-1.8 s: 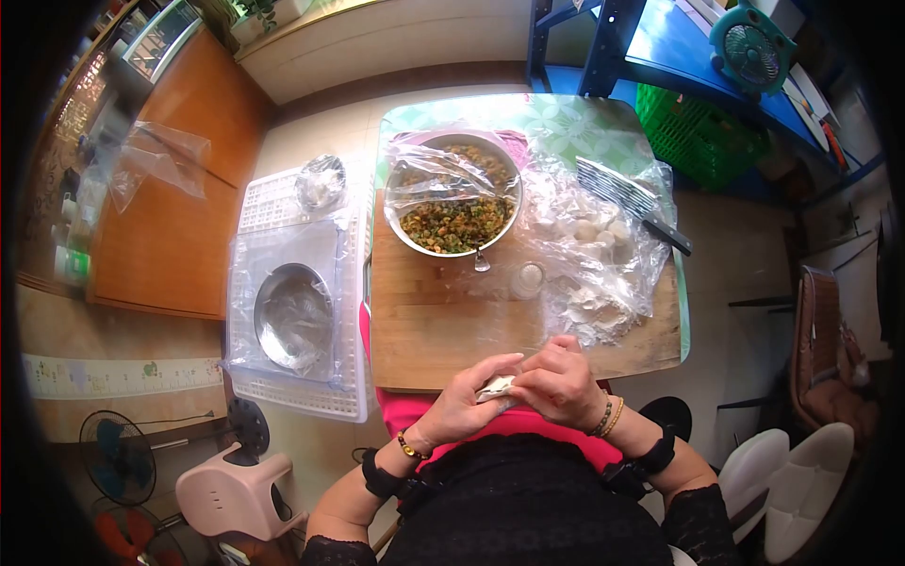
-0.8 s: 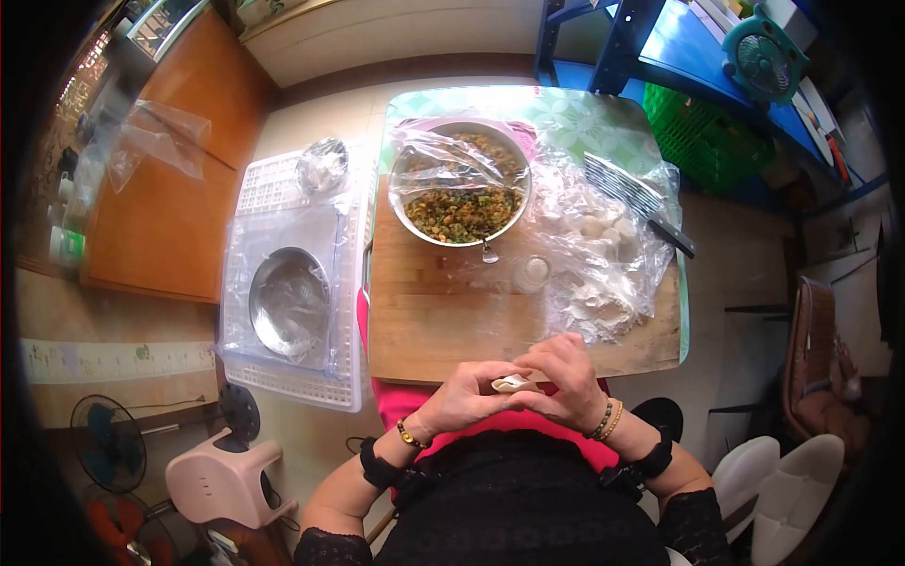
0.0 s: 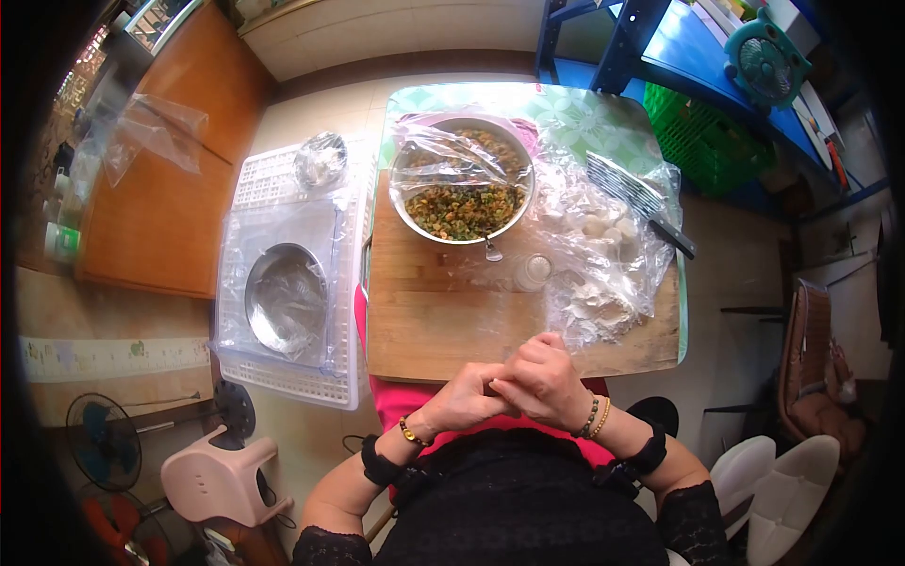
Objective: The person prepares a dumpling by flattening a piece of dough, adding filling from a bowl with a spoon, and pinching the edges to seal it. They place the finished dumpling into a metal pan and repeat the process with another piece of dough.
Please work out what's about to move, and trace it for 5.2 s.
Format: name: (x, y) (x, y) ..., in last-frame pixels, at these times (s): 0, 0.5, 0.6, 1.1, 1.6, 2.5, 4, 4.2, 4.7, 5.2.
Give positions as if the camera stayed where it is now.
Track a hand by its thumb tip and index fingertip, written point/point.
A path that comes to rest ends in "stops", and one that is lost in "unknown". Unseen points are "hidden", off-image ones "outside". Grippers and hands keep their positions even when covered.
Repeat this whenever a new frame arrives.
filled dumpling: (506, 373) (499, 367) (497, 370) (507, 376) (501, 383) (505, 378) (478, 451) (488, 449) (496, 436) (505, 407)
left hand: (517, 403)/(532, 388) (508, 380)/(522, 354) (510, 382)/(523, 359) (513, 391)/(528, 365) (515, 397)/(529, 371) (514, 398)/(525, 351) (483, 459)/(492, 435) (493, 458)/(505, 435) (507, 447)/(519, 417) (518, 424)/(529, 378)
right hand: (498, 389)/(505, 378) (524, 375)/(522, 358) (523, 377)/(521, 361) (521, 381)/(523, 365) (512, 385)/(513, 376) (495, 393)/(492, 366) (504, 456)/(508, 459) (512, 456)/(516, 457) (514, 441)/(520, 434) (522, 418)/(525, 411)

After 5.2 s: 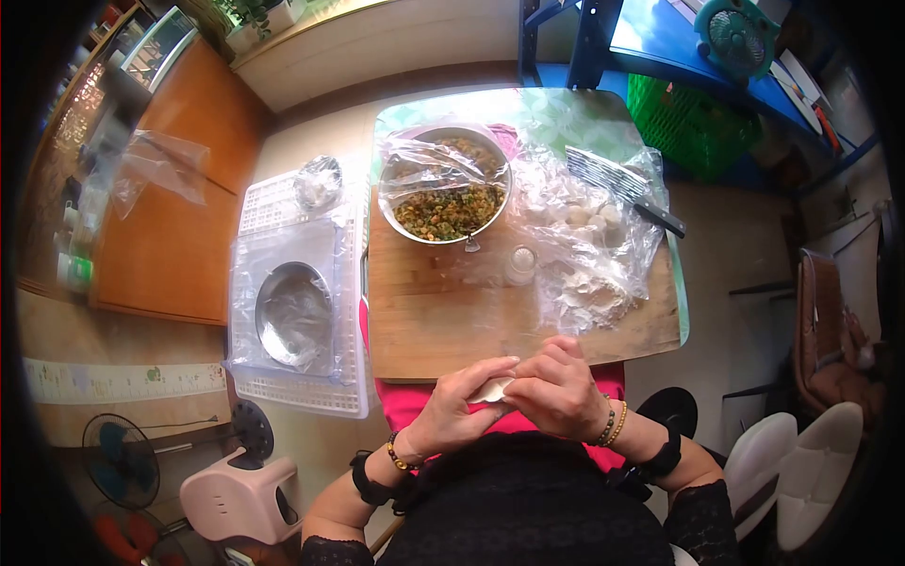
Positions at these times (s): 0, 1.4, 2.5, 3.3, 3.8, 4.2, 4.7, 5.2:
filled dumpling: (492, 389) (490, 378) (491, 382) (495, 385) (490, 382) (320, 328) (273, 296) (281, 287)
left hand: (509, 408)/(515, 360) (499, 389)/(506, 361) (489, 397)/(500, 363) (502, 398)/(498, 337) (494, 395)/(506, 370) (305, 331)/(314, 325) (268, 299)/(264, 293) (278, 289)/(271, 282)
right hand: (510, 399)/(509, 390) (519, 377)/(524, 371) (518, 381)/(519, 372) (498, 392)/(504, 372) (480, 398)/(475, 378) (482, 361)/(477, 351) (457, 333)/(452, 326) (452, 314)/(447, 310)

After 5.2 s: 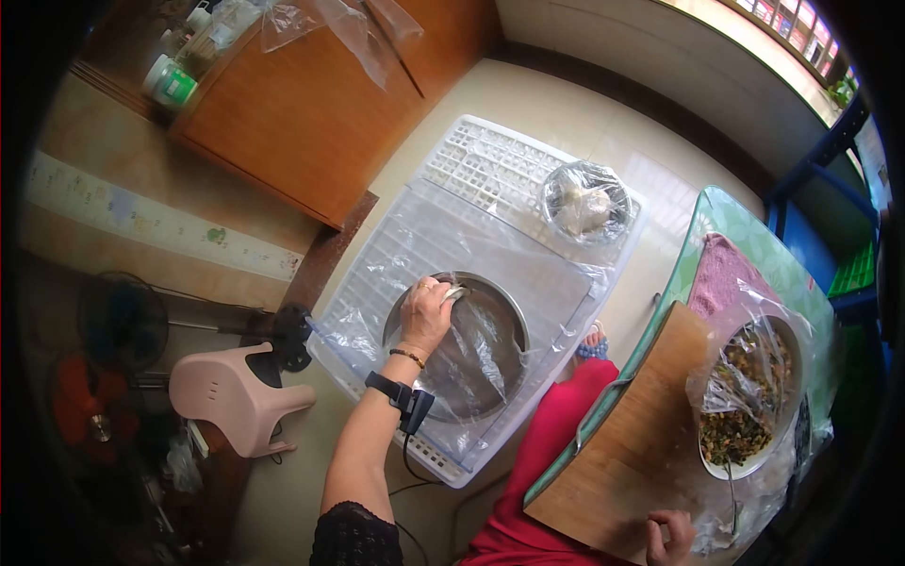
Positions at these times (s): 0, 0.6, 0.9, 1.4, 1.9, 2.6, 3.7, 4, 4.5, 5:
clear plastic cup: (720, 502) (720, 502) (720, 502) (720, 502) (720, 502) (720, 502) (758, 538) (737, 562) (703, 565) outside
clear plastic sheet: (756, 488) (756, 488) (756, 488) (766, 476) (778, 466) (774, 474) (767, 479) stops
left hand: (451, 301)/(448, 287) (436, 303)/(435, 299) (433, 302)/(431, 284) (633, 513)/(647, 507) (669, 538)/(681, 533) (684, 552)/(689, 544) (701, 528)/(712, 518) (690, 534)/(709, 520) (678, 538)/(694, 523) (683, 546)/(694, 539)
right hand: (653, 523)/(652, 516) (651, 535)/(658, 527) (676, 545)/(680, 540) (722, 527)/(734, 512) (746, 495)/(767, 482) (732, 515)/(747, 506) (779, 545)/(768, 537) outside/(740, 551) outside/(701, 554) outside/(701, 551)

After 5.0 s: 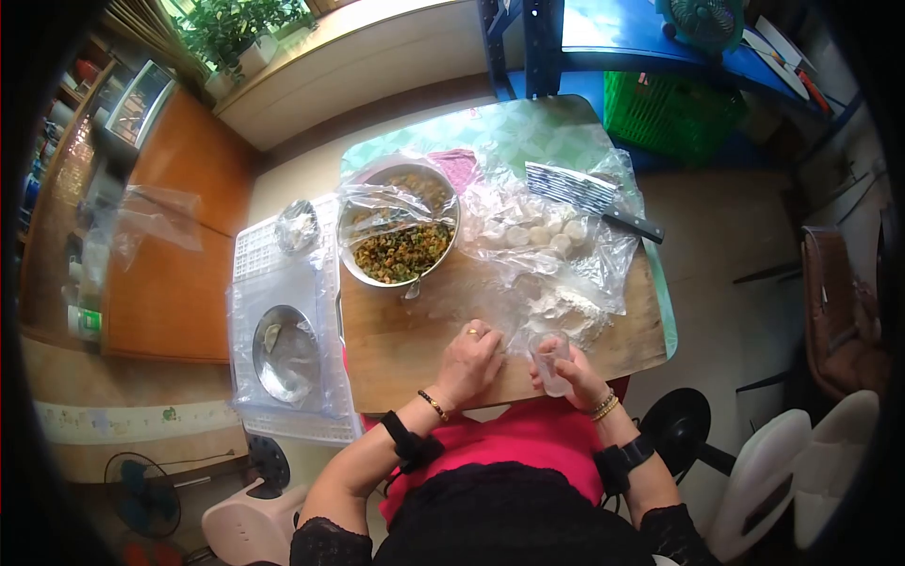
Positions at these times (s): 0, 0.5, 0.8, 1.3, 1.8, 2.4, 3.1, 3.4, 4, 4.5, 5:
small round dough piece: (501, 344) (495, 345) (500, 345) (493, 347) (468, 323) (477, 333) (487, 344) (482, 347) hidden hidden hidden
left hand: (501, 356)/(498, 342) (492, 329)/(489, 325) (505, 351)/(493, 340) (499, 353)/(493, 334) (465, 306)/(459, 307) (493, 366)/(494, 335) (490, 354)/(479, 332) (485, 352)/(477, 336) (516, 364)/(497, 311) (504, 306)/(491, 274) (511, 308)/(488, 275)
right hand: (553, 361)/(539, 347) (577, 356)/(552, 342) (565, 355)/(538, 340) (557, 349)/(538, 337) (553, 351)/(537, 338) (558, 348)/(539, 334) (543, 354)/(538, 338) (540, 355)/(537, 338) (542, 354)/(538, 338) (544, 356)/(541, 338) (538, 361)/(538, 330)

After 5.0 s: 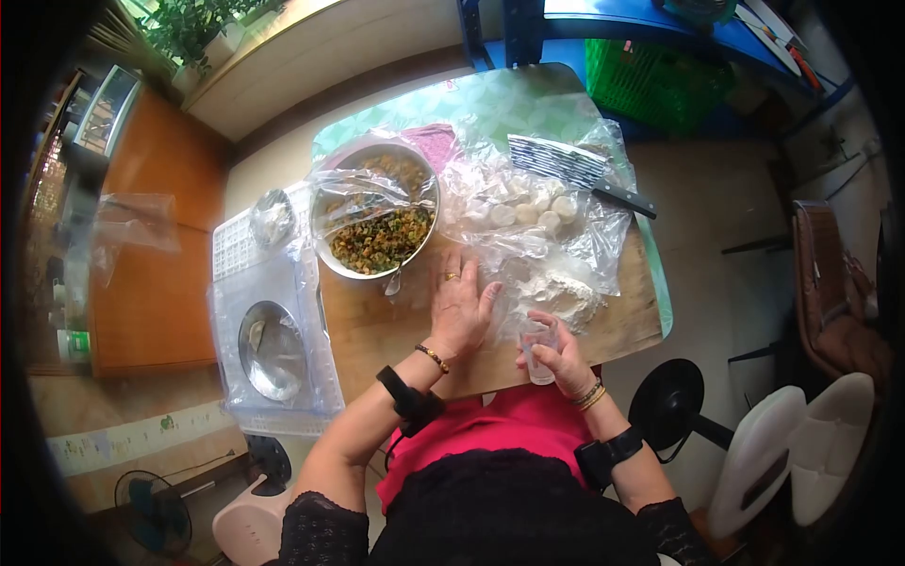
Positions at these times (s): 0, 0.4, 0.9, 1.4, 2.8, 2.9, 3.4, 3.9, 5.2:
small round dough piece: hidden hidden (479, 336) (480, 336) (464, 344) (464, 344) (459, 342) (451, 342) (445, 339)
clear plastic cup: (539, 352) (537, 353) (538, 354) (540, 352) (491, 349) (464, 351) (476, 308) (469, 312) (458, 313)
left hand: (500, 292)/(474, 258) (504, 302)/(474, 260) (487, 280)/(473, 257) (483, 343)/(469, 331) (436, 374)/(440, 354) (428, 368)/(429, 353) (465, 355)/(447, 332) (457, 362)/(439, 338) (473, 407)/(466, 364)
right hand: (532, 350)/(529, 314) (528, 351)/(526, 316) (529, 348)/(527, 317) (532, 351)/(529, 319) (488, 364)/(492, 310) (467, 369)/(457, 320) (455, 313)/(472, 263) (450, 320)/(465, 268) (452, 321)/(452, 271)

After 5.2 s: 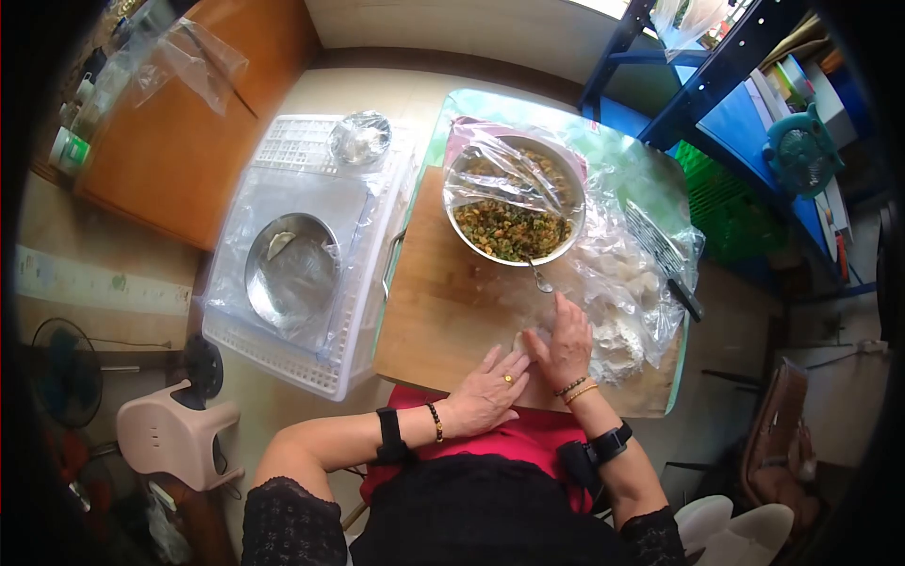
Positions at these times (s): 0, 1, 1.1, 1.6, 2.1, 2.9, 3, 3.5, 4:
clear plastic cup: (544, 328) (548, 310) (565, 315) (552, 326) (546, 310) (546, 358) (531, 357) (528, 337) (538, 314)
left hand: (517, 417)/(529, 376) (523, 401)/(518, 348) (532, 402)/(533, 351) (519, 418)/(527, 372) (522, 401)/(517, 349) (531, 421)/(535, 376) (525, 423)/(530, 379) (521, 415)/(522, 368) (515, 403)/(512, 353)
right hand: (532, 332)/(560, 290) (527, 314)/(560, 274) (552, 314)/(587, 277) (537, 326)/(571, 288) (530, 310)/(564, 270) (531, 347)/(551, 299) (522, 353)/(540, 309) (517, 333)/(539, 291) (522, 314)/(556, 276)

